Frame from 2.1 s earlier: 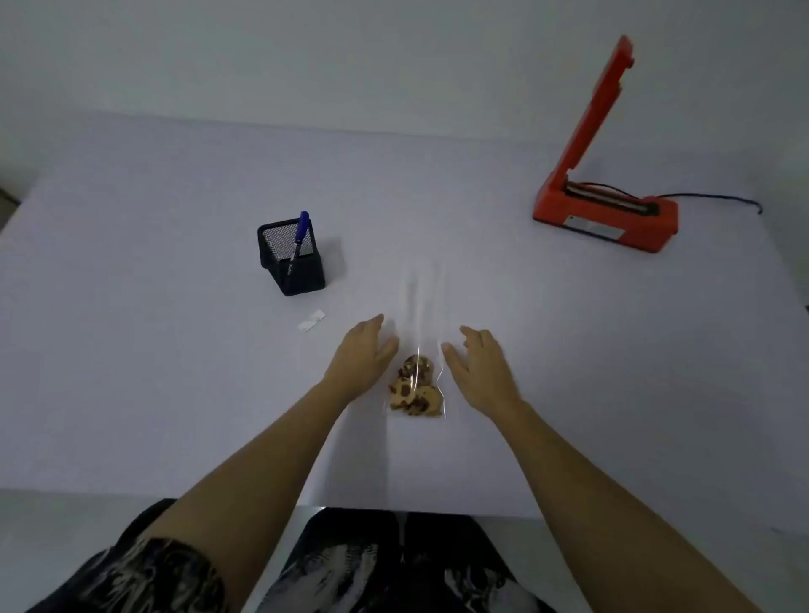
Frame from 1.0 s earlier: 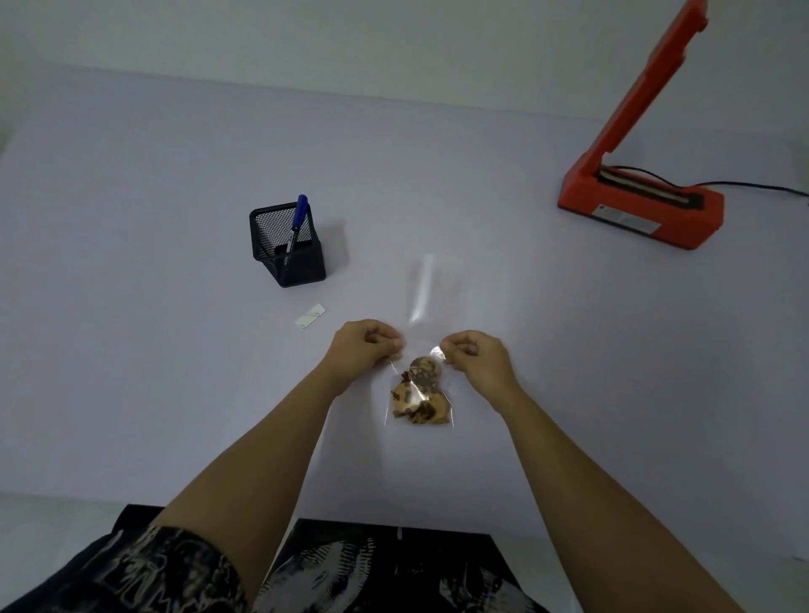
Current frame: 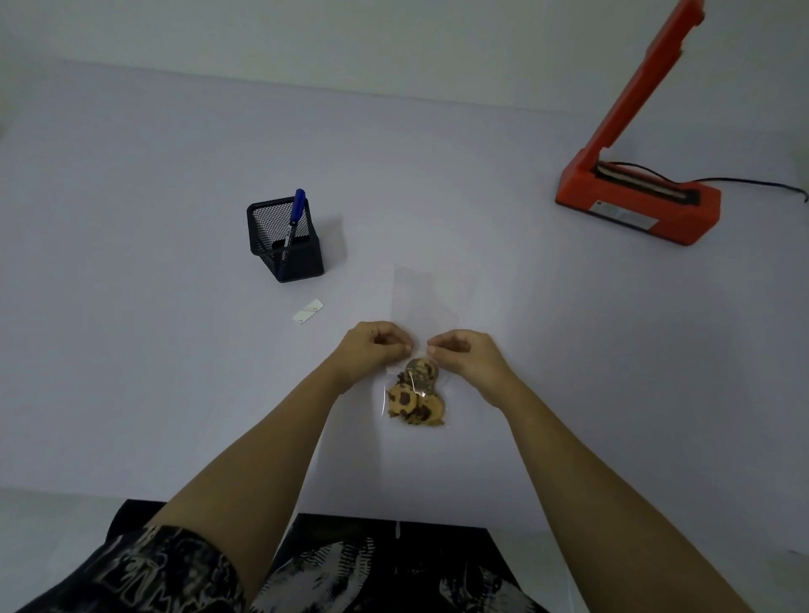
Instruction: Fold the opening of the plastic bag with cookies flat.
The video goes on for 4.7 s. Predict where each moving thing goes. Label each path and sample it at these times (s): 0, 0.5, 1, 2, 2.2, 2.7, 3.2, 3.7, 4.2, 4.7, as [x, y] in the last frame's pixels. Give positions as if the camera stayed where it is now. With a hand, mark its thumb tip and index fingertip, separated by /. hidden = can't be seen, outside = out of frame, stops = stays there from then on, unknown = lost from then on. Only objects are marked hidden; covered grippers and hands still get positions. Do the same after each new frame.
left hand: [408, 352]/[413, 347] [404, 347]/[404, 326] [401, 349]/[393, 319] [402, 349]/[409, 342] [407, 350]/[412, 321] [413, 352]/[416, 288] [414, 353]/[424, 299] [411, 351]/[423, 310] [410, 353]/[420, 284] [407, 352]/[417, 333]
right hand: [429, 352]/[430, 343] [440, 352]/[455, 338] [442, 354]/[435, 342] [438, 353]/[430, 345] [436, 352]/[431, 334] [431, 353]/[443, 291] [435, 351]/[441, 297] [436, 352]/[430, 320] [431, 352]/[438, 286] [436, 352]/[427, 328]

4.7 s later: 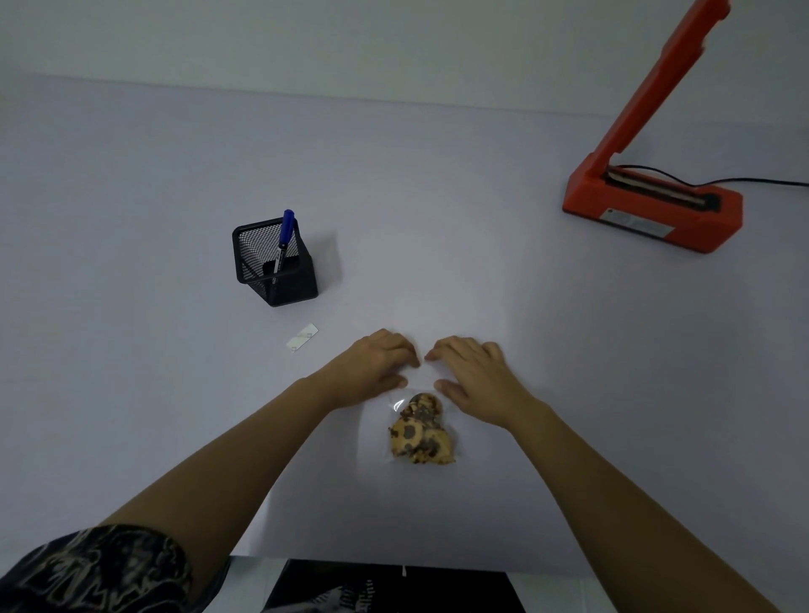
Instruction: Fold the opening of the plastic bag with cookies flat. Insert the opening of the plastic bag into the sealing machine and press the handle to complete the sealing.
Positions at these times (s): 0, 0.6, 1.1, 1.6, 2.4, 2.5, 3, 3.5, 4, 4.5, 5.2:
red heat sealer: [652, 211] [652, 211] [652, 211] [652, 211] [651, 206] [653, 207] [648, 265] [641, 329] stops
left hand: [406, 380]/[417, 358] [409, 381]/[418, 307] [416, 369]/[420, 297] [490, 308]/[492, 245] [598, 233]/[591, 182] [596, 235]/[589, 184] [581, 293]/[580, 233] [565, 357]/[568, 291] [490, 336]/[491, 280] [393, 340]/[371, 301] [431, 325]/[440, 328]
right hand: [437, 380]/[428, 353] [432, 382]/[436, 307] [435, 371]/[442, 296] [525, 302]/[554, 252] [678, 260]/[747, 223] [679, 264]/[747, 226] [676, 334]/[747, 295] [671, 409]/[745, 372] [621, 406]/[662, 383] [461, 338]/[476, 333] [471, 332]/[467, 336]

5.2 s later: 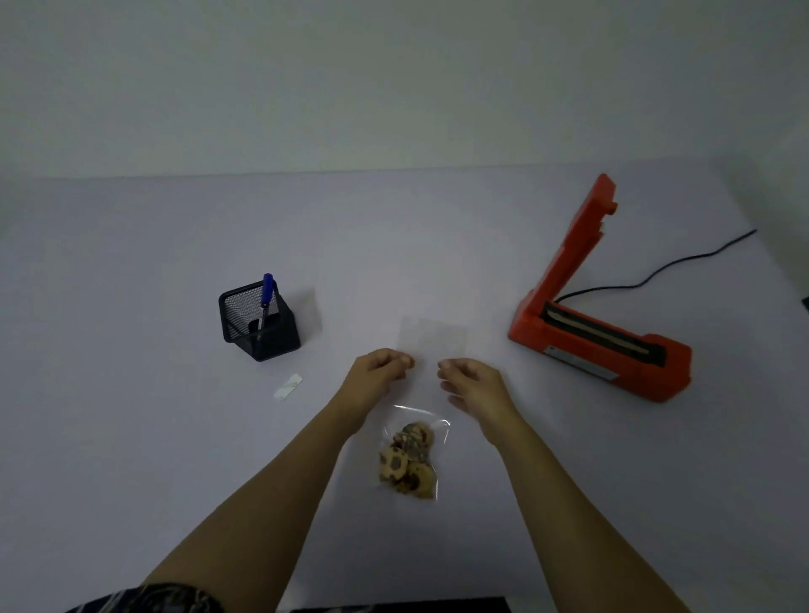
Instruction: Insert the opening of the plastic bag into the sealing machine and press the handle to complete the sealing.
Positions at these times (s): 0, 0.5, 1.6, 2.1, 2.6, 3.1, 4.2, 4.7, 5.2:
clear plastic bag of cookies: [415, 431] [506, 435] [563, 426] [569, 426] [565, 430] stops
red heat sealer: [599, 348] [599, 348] [599, 348] [599, 348] [599, 348] [599, 348] [629, 351] [627, 351] [604, 349]
left hand: [405, 360]/[415, 362] [528, 371]/[535, 375] [580, 361]/[587, 376] [582, 364]/[590, 377] [572, 367]/[582, 381] stops
right hand: [442, 362]/[439, 367] [569, 381]/[566, 381] [632, 369]/[622, 374] [627, 379]/[625, 385] [624, 380]/[623, 384] [621, 380]/[620, 384] [696, 219]/[616, 169] [704, 230]/[666, 237] [709, 304]/[683, 277]

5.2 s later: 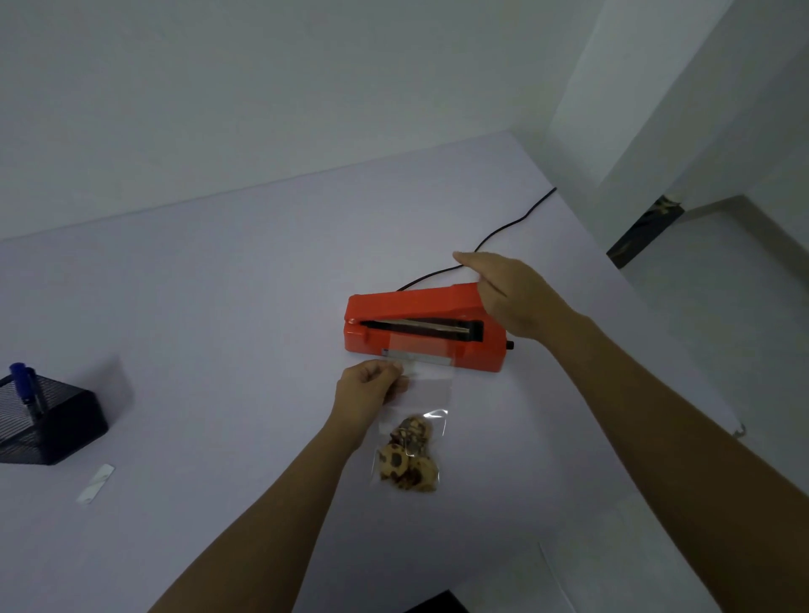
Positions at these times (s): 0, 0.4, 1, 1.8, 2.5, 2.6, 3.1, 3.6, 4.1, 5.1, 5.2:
left hand: [395, 366]/[404, 375] [396, 367]/[404, 376] [398, 367]/[405, 376] [396, 364]/[405, 375] [396, 364]/[404, 374] [396, 364]/[405, 374] [396, 365]/[404, 375] [393, 364]/[402, 373] [395, 364]/[403, 373] [393, 343]/[397, 364] [395, 336]/[396, 361]
right hand: [478, 274]/[458, 253] [476, 292]/[476, 276] [481, 297]/[479, 287] [482, 298]/[476, 285] [481, 295]/[479, 277] [481, 295]/[482, 273] [471, 246]/[468, 217] [467, 284]/[467, 245] [417, 248]/[414, 205] [482, 314]/[476, 272] [483, 356]/[488, 295]

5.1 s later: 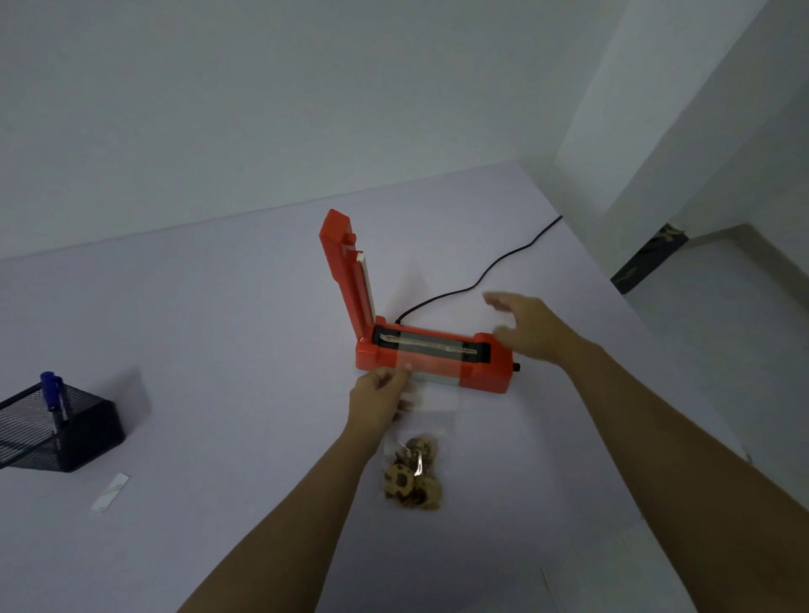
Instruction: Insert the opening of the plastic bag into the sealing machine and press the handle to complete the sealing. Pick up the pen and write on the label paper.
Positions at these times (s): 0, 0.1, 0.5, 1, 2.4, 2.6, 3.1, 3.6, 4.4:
clear plastic bag of cookies: [418, 441] [419, 439] [423, 431] [431, 426] [418, 412] [368, 434] [238, 534] [261, 497] [263, 496]
left hand: [407, 365]/[410, 386] [409, 358]/[409, 383] [405, 362]/[410, 369] [408, 355]/[414, 363] [387, 377]/[390, 379] [326, 406]/[330, 409] [190, 490]/[196, 498] [214, 424]/[217, 439] [73, 473]/[79, 458]
right hand: [494, 339]/[489, 298] [494, 381]/[499, 320] [481, 389]/[495, 330] [478, 389]/[491, 338] [479, 370]/[508, 319] [432, 386]/[426, 387] [252, 493]/[247, 497] [268, 416]/[277, 414] [209, 374]/[212, 371]

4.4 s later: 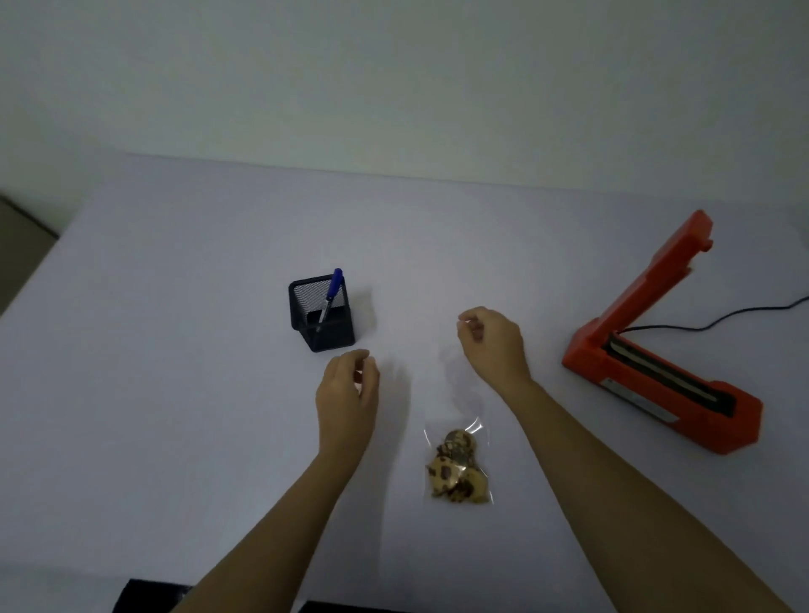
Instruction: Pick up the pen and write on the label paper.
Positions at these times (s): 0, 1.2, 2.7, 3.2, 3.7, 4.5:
blue marker pen: [329, 301] [365, 241] [362, 266] [396, 269] [433, 264] [394, 344]
small blue pen cap: hidden [324, 277] [323, 296] [316, 339] [309, 390] [255, 408]
black mesh pen holder: [322, 312] [351, 305] [310, 301] stops
left hand: [357, 359]/[356, 348] [330, 287]/[316, 266] [321, 296]/[317, 290] [361, 298]/[356, 313] [302, 390]/[316, 407] [264, 404]/[245, 381]
right hand: [458, 320]/[456, 318] [394, 207]/[392, 208] [392, 235]/[390, 236] [387, 269]/[380, 286] [424, 257]/[419, 279] [353, 348]/[351, 347]

